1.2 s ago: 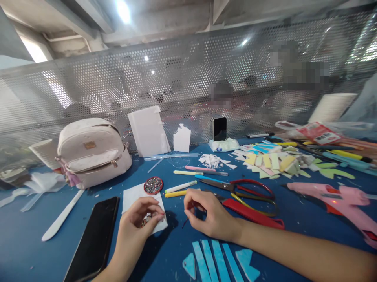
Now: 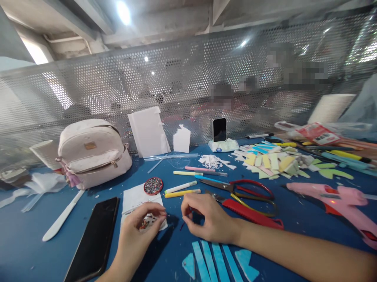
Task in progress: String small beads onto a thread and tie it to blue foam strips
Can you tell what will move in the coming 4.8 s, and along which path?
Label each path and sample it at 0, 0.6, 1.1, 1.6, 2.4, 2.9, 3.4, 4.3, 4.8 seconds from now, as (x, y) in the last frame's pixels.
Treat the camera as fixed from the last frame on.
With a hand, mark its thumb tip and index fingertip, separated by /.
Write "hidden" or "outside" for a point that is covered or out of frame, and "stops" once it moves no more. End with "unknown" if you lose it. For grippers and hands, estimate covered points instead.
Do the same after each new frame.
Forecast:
left hand: (163, 216)/(164, 214) (174, 219)/(173, 214) (172, 219)/(174, 212) (168, 223)/(172, 222) (150, 183)/(150, 186) (152, 183)/(151, 181) (153, 181)/(153, 177) (160, 216)/(159, 207) (161, 219)/(160, 210)
right hand: (187, 217)/(188, 220) (182, 224)/(181, 222) (179, 219)/(180, 219) (180, 222)/(177, 225) (179, 218)/(181, 221) (180, 219)/(181, 222) (179, 219)/(181, 222) (184, 215)/(185, 217) (184, 212)/(186, 215)

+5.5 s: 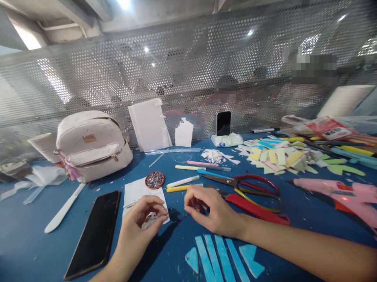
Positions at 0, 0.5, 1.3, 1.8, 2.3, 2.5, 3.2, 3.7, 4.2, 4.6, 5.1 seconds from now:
thin dark beaded thread: (184, 211) (183, 213) (180, 216) (180, 220) (182, 214) (180, 213) (183, 212) stops
left hand: (163, 214)/(162, 205) (165, 215)/(162, 206) (165, 217)/(165, 215) (177, 219)/(176, 214) (171, 214)/(172, 213) (168, 213)/(171, 217) (165, 215)/(165, 210) stops
right hand: (188, 207)/(190, 210) (187, 208)/(189, 211) (187, 214)/(188, 215) (184, 219)/(183, 220) (182, 209)/(184, 211) (182, 211)/(184, 211) (186, 207)/(188, 209) (188, 207)/(189, 211) stops

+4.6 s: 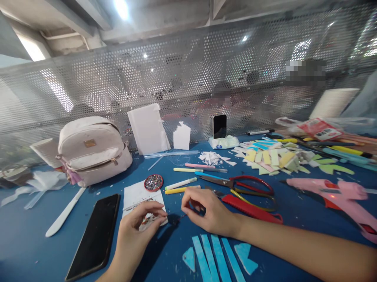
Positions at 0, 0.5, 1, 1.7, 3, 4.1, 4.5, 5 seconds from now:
thin dark beaded thread: (180, 211) (180, 211) (180, 211) (179, 214) (180, 215) (177, 221) stops
left hand: (162, 216)/(162, 210) (163, 216)/(163, 210) (162, 215)/(162, 210) (161, 215)/(162, 210) (162, 216)/(162, 211) (172, 219)/(174, 221) (172, 218)/(175, 220) (171, 221)/(169, 226)
right hand: (185, 209)/(187, 212) (186, 208)/(187, 212) (186, 209)/(187, 212) (186, 211)/(187, 214) (187, 209)/(188, 214) (179, 220)/(180, 221) (181, 219)/(182, 221) (182, 216)/(184, 219)

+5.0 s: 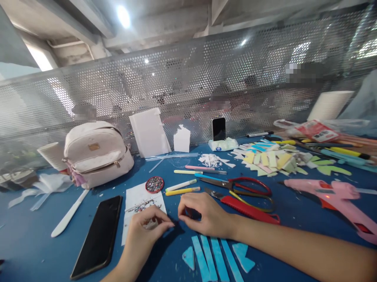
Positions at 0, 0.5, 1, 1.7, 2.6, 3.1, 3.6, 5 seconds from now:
left hand: (171, 221)/(169, 226) (171, 224)/(170, 230) (156, 203)/(153, 209) (158, 183)/(163, 186) (153, 182)/(157, 183) (158, 182)/(161, 186) (157, 181)/(159, 186) (150, 186)/(152, 182)
right hand: (182, 216)/(183, 219) (178, 221)/(179, 223) (180, 207)/(181, 210) stops

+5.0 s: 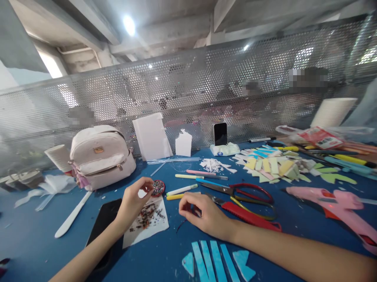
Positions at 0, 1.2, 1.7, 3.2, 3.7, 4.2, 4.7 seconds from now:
left hand: (151, 190)/(153, 186) (151, 181)/(154, 182) (152, 184)/(156, 182) (162, 223)/(159, 210) (164, 226)/(161, 213) (164, 226)/(162, 214) (164, 226)/(163, 215)
right hand: (181, 211)/(182, 214) (181, 212)/(183, 215) (181, 212)/(182, 215) (185, 211)/(187, 216) (182, 214)/(184, 219) (182, 215)/(184, 219) (182, 217)/(183, 222)

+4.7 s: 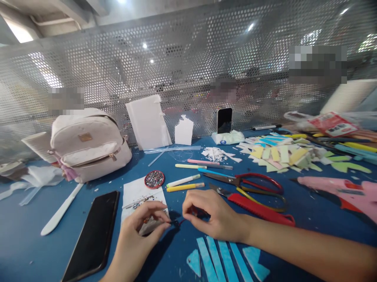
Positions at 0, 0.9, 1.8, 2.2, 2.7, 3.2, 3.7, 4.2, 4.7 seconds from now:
thin dark beaded thread: (181, 222) (182, 227) (175, 212) (176, 211) (175, 211) (175, 210) (176, 208) stops
left hand: (166, 221)/(165, 210) (177, 229)/(179, 233) (180, 247)/(185, 256) (148, 198)/(150, 200) (148, 199)/(152, 203) (158, 206)/(157, 208) (166, 221)/(163, 210) stops
right hand: (187, 213)/(189, 219) (188, 223)/(188, 226) (185, 242)/(186, 239) (181, 218)/(185, 223) (182, 220)/(185, 223) (182, 218)/(184, 220) (187, 218)/(190, 221) stops

